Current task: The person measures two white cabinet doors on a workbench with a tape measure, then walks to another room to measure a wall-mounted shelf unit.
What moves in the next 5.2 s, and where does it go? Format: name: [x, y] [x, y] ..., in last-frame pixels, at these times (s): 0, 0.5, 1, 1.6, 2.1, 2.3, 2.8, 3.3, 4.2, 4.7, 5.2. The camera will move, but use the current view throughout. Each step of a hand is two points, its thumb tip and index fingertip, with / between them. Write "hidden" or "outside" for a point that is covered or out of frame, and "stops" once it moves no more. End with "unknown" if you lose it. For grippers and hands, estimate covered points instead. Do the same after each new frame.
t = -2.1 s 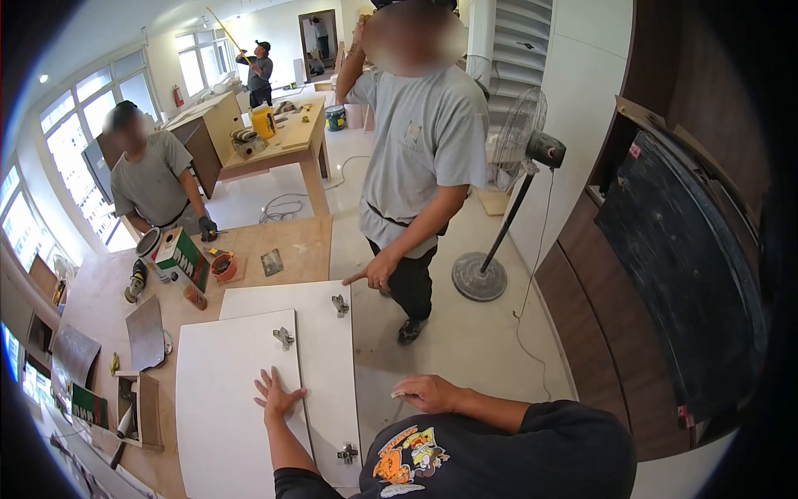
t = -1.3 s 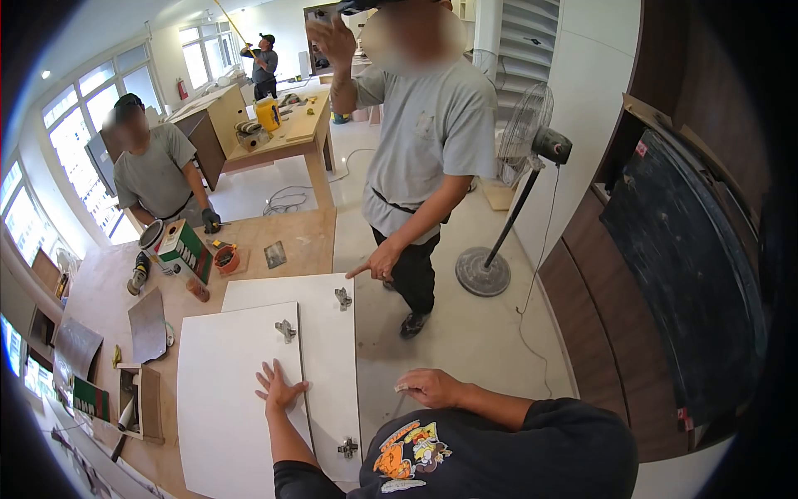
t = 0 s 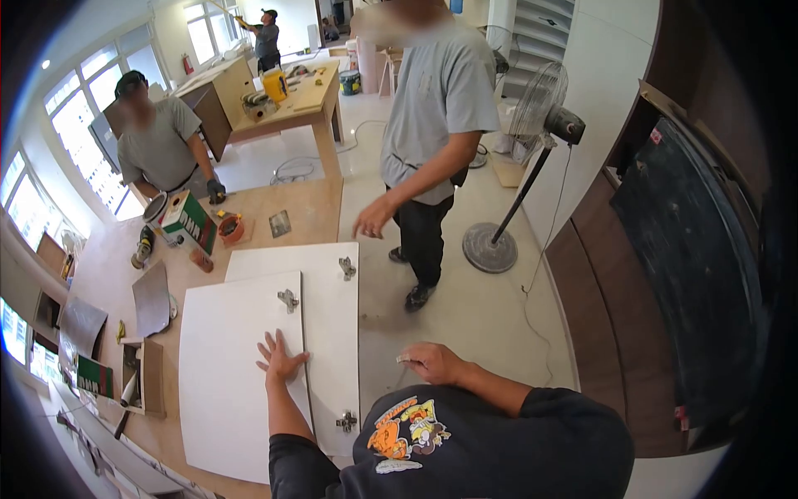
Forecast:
yellow tape measure blade: [405, 367] [392, 360] [398, 348] [421, 318] [388, 358] [363, 353] [331, 382] [327, 371] [329, 408] stops
left hand: [311, 357]/[275, 332] [307, 354]/[275, 330] [293, 349]/[276, 332] [417, 389]/[391, 377] [406, 429]/[404, 429] [390, 444]/[389, 441] [357, 489]/[354, 484] [328, 491]/[337, 496] stops
right hand: [407, 365]/[403, 360] [405, 362]/[398, 357] [407, 348]/[402, 344] [414, 301]/[406, 302] [370, 287]/[350, 291] [337, 254]/[321, 261] [308, 222]/[309, 228] [326, 298]/[330, 305] [329, 317]/[337, 320] stops

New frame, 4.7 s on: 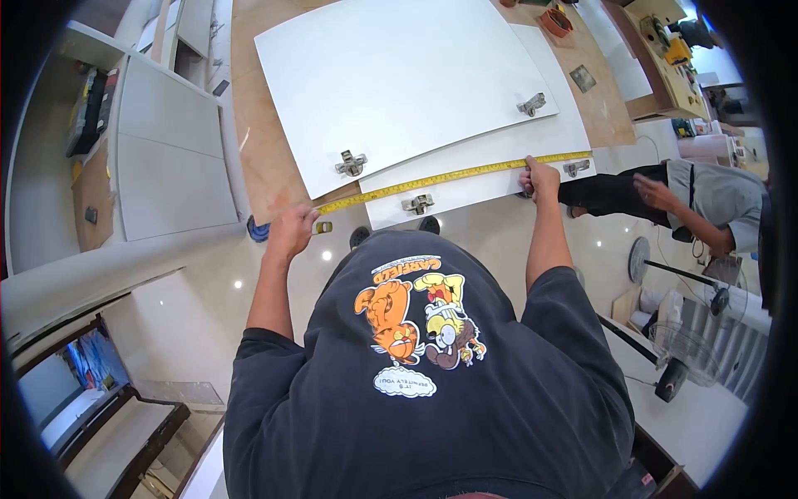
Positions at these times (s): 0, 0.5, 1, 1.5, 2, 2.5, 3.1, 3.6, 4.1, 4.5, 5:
yellow tape measure blade: [426, 182] [428, 182] [452, 179] [462, 177] [462, 177] [458, 175] [456, 174] [465, 151] [425, 153] [416, 124] [575, 199]
left hand: [315, 213]/[310, 219] [316, 215]/[309, 222] [316, 215]/[309, 225] [317, 214]/[311, 226] [315, 215]/[309, 228] [314, 214]/[309, 224] [310, 221]/[310, 230] [322, 253]/[323, 241] [345, 260]/[346, 260] [418, 250]/[421, 252] [592, 287]/[593, 282]
right hand: [528, 157]/[526, 168] [528, 155]/[527, 167] [530, 156]/[526, 173] [532, 160]/[526, 173] [528, 164]/[524, 172] [533, 164]/[528, 172] [534, 154]/[529, 158] [526, 125]/[520, 124] [441, 158]/[434, 146] [496, 235]/[497, 212] [547, 293]/[532, 283]

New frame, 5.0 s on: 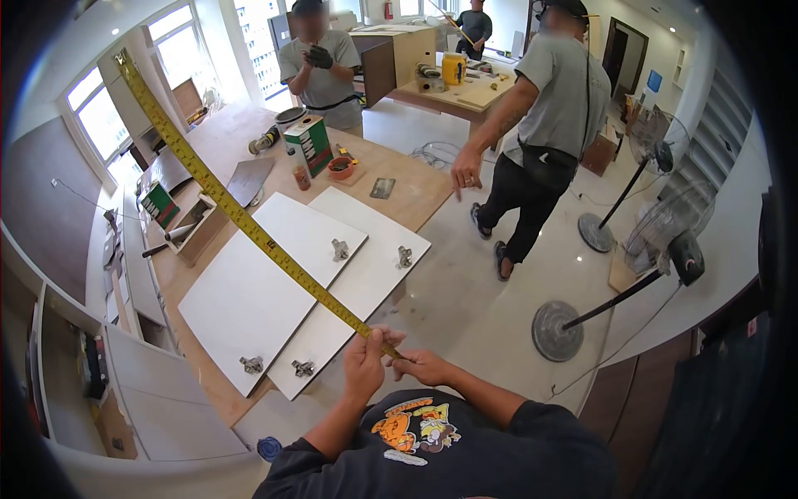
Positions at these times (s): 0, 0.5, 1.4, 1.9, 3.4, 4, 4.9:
yellow tape measure blade: [327, 297] [365, 250] [395, 227] [405, 230] [402, 228] [391, 221] [398, 224]
left hand: [376, 334]/[387, 329] [336, 223]/[345, 223] [374, 217]/[363, 207] [380, 218]/[370, 207] [388, 221]/[371, 205] stops
right hand: [394, 363]/[387, 365] [456, 309]/[454, 311] [461, 269]/[465, 277] [465, 272]/[468, 280] [432, 250]/[430, 252] stops

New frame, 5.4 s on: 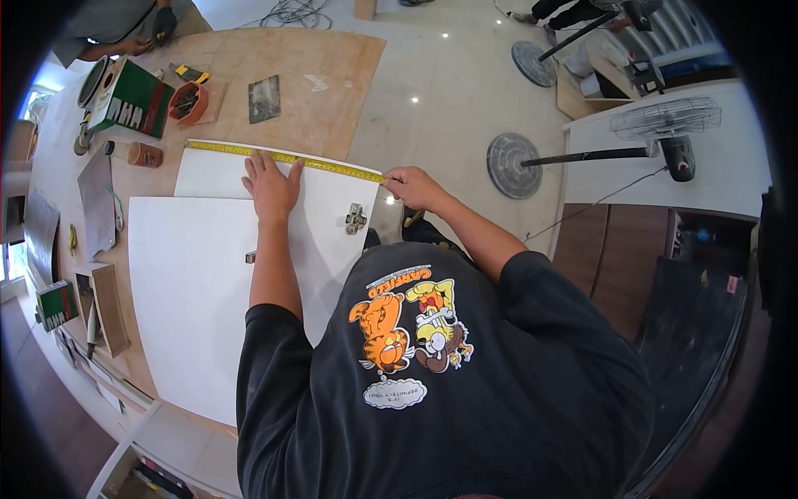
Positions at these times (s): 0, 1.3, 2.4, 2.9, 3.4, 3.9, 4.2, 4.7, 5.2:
yellow tape measure blade: [318, 163] [318, 164] [317, 164] [317, 163] [317, 163] [314, 163] [305, 161] stops

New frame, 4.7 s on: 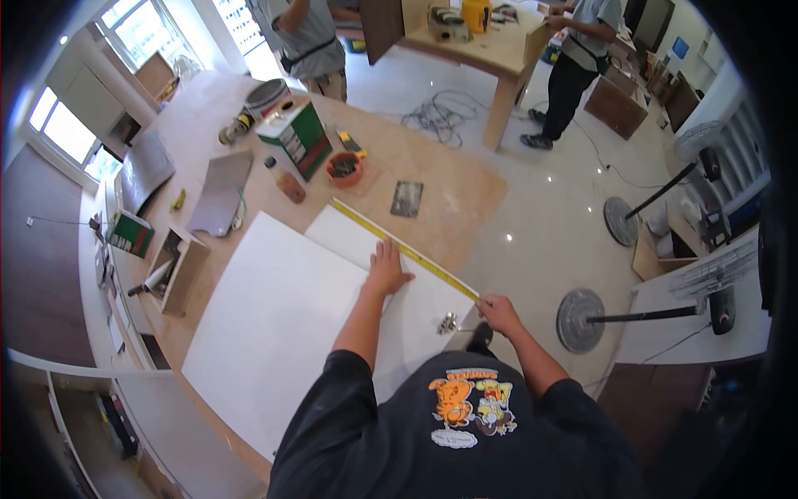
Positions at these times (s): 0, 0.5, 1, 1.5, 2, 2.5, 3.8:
yellow tape measure blade: [424, 262] [425, 263] [425, 263] [424, 261] [468, 261] [484, 303] [388, 372]
left hand: [412, 278]/[393, 241] [413, 278]/[393, 242] [412, 278]/[393, 242] [404, 277]/[388, 257] [440, 370]/[435, 363] [407, 363]/[396, 345] [361, 398]/[368, 394]
right hand: [478, 303]/[481, 311] [479, 303]/[479, 310] [478, 304]/[479, 311] [480, 302]/[481, 309] [525, 275]/[518, 274] [543, 277]/[538, 279] [442, 311]/[449, 310]

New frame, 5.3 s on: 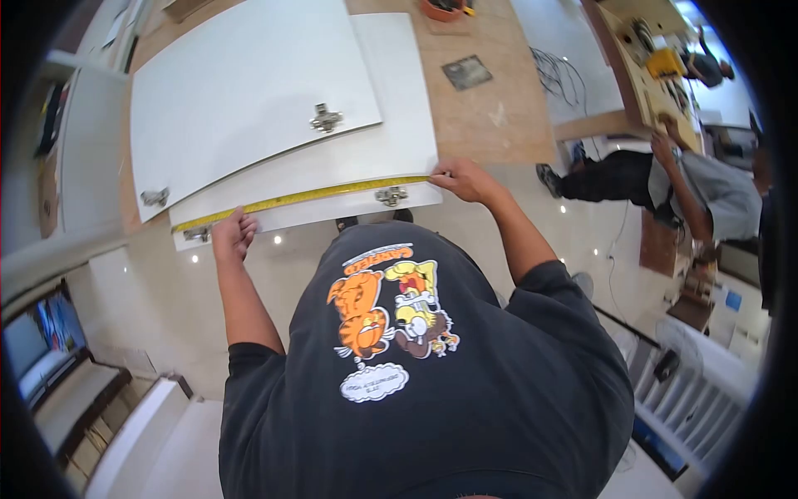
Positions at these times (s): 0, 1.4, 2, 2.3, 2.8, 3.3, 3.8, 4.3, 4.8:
yellow tape measure blade: [330, 191] [352, 188] [355, 187] [355, 188] [356, 187] [321, 184] [261, 143] [260, 165] [262, 158]
left hand: [240, 205]/[245, 215] [241, 204]/[245, 221] [241, 205]/[247, 221] [241, 205]/[246, 221] [242, 205]/[246, 220] [235, 199]/[242, 203] [191, 169]/[198, 169] [200, 189]/[206, 190] [195, 185]/[200, 187]
right hand: [433, 180]/[436, 179] [449, 181]/[444, 182] [450, 182]/[447, 183] [450, 182]/[446, 183] [449, 182]/[445, 181] [450, 170]/[450, 174] [444, 116]/[446, 122] [408, 130]/[408, 133] [388, 127]/[390, 125]

